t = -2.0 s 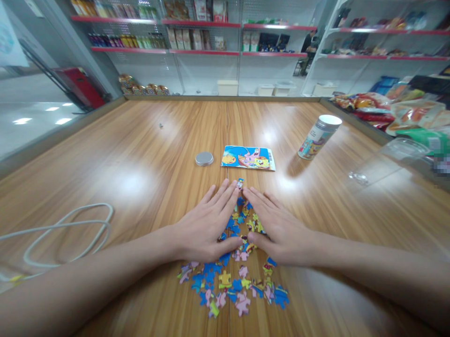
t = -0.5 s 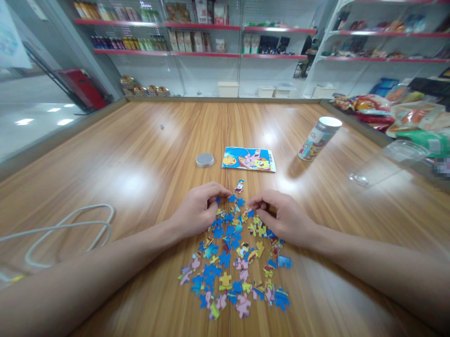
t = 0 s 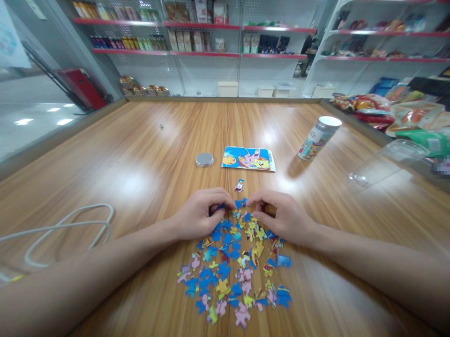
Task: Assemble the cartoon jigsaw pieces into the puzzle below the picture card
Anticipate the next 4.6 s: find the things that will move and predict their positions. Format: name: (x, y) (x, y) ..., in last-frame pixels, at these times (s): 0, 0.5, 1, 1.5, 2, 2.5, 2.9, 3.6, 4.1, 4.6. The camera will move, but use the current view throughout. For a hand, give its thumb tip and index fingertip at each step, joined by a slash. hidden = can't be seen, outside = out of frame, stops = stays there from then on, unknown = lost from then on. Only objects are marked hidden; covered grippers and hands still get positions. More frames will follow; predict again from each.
left hand: (225, 211)/(238, 211) (229, 252)/(243, 254) (224, 241)/(250, 239) (223, 225)/(251, 217) (217, 194)/(229, 201) (212, 205)/(227, 216) (230, 236)/(255, 227) (248, 251)/(267, 227) (250, 250)/(268, 233) (249, 249)/(264, 230)
right hand: (257, 214)/(248, 206) (260, 268)/(251, 270) (249, 295)/(234, 284) (248, 322)/(230, 288) (272, 230)/(253, 219) (273, 231)/(263, 213) (294, 217)/(251, 173) (278, 223)/(239, 179) (262, 255)/(237, 211) (255, 237)/(239, 217)

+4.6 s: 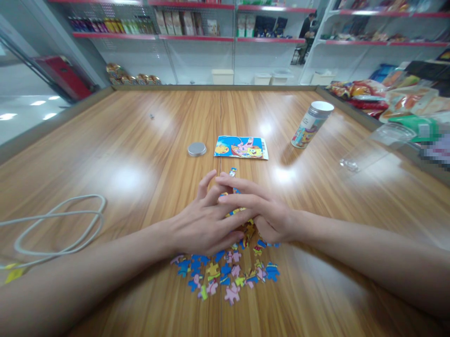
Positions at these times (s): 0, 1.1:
left hand: (240, 233)/(254, 214) (198, 182)/(212, 176)
right hand: (245, 221)/(225, 200) (271, 176)/(269, 165)

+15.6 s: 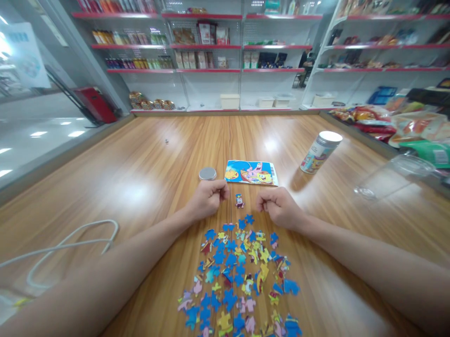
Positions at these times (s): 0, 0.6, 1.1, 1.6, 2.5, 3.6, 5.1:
left hand: (219, 197)/(225, 201) (239, 209)/(245, 202) (237, 207)/(244, 207) (241, 210)/(243, 208) (242, 210)/(239, 209) (242, 210)/(243, 206) (241, 210)/(236, 211)
right hand: (268, 207)/(262, 214) (255, 216)/(247, 212) (253, 218)/(249, 218) (255, 219)/(253, 220) (254, 218)/(253, 219) (254, 218)/(255, 219) (256, 235)/(258, 232)

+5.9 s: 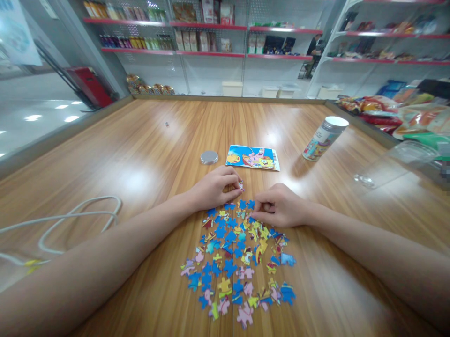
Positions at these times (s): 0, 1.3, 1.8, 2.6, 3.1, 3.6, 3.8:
left hand: (242, 191)/(237, 192) (240, 183)/(238, 186) (246, 194)/(244, 193) (245, 199)/(249, 197) (245, 200)/(247, 199) stops
right hand: (254, 216)/(261, 217) (265, 201)/(256, 212) (251, 199)/(248, 194) (251, 199)/(255, 200) (251, 201)/(255, 201) (252, 205)/(255, 206) (251, 205)/(255, 207)

